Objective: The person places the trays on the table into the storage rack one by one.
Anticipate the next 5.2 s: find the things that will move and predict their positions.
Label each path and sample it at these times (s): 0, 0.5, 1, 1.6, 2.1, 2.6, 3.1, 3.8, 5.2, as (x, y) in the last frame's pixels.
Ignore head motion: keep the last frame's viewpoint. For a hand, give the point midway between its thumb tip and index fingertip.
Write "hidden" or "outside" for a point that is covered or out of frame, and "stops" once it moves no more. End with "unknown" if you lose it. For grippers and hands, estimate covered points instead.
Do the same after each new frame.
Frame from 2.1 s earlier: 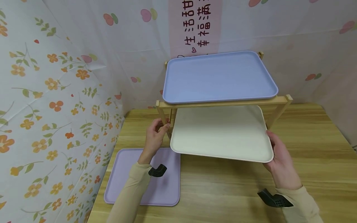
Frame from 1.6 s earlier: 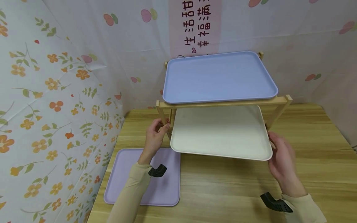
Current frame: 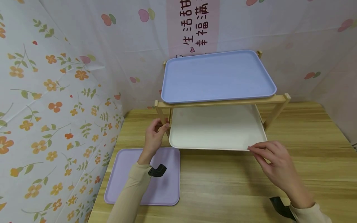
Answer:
cream white tray: (216, 126) (215, 124) (214, 122) (214, 119) (214, 117) stops
right hand: (253, 152) (250, 146) (250, 141) (248, 135) (247, 132) (247, 128) (245, 125) (245, 124) (210, 153)

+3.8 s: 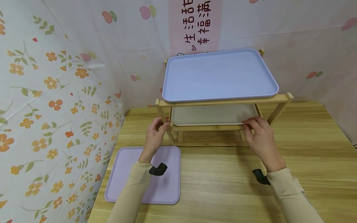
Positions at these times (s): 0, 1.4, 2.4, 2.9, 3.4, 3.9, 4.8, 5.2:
lilac purple tray: (146, 175) (146, 175) (146, 174) (146, 174) (146, 174) (153, 176) (169, 177) (176, 177)
right hand: (246, 124) (210, 152) (182, 175) (183, 178) (184, 180) (191, 182) (207, 181) (214, 180)

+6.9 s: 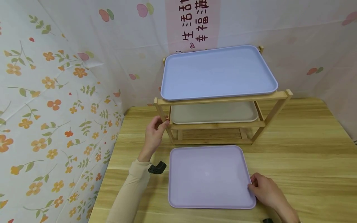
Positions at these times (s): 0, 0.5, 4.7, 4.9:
lilac purple tray: (209, 176) (211, 175) hidden (214, 155)

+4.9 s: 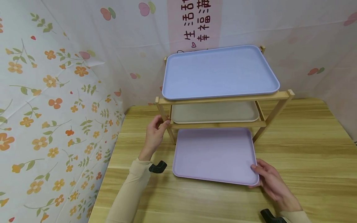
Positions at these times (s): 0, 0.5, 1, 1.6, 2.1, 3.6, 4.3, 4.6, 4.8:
lilac purple tray: (215, 154) (215, 151) (216, 148) (216, 147) (214, 146) (214, 144) (215, 141) stops
right hand: (254, 165) (253, 161) (253, 157) (247, 161) (247, 170) (242, 164) (242, 158) (242, 156) (242, 155)

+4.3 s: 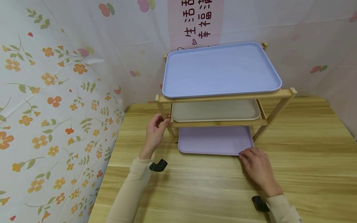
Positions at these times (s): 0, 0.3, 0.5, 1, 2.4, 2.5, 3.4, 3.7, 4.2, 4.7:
lilac purple tray: (215, 139) (216, 138) (215, 137) (215, 136) (214, 133) stops
right hand: (243, 156) (243, 154) (243, 153) (243, 150) (239, 142) (239, 141) (237, 140) (237, 139) stops

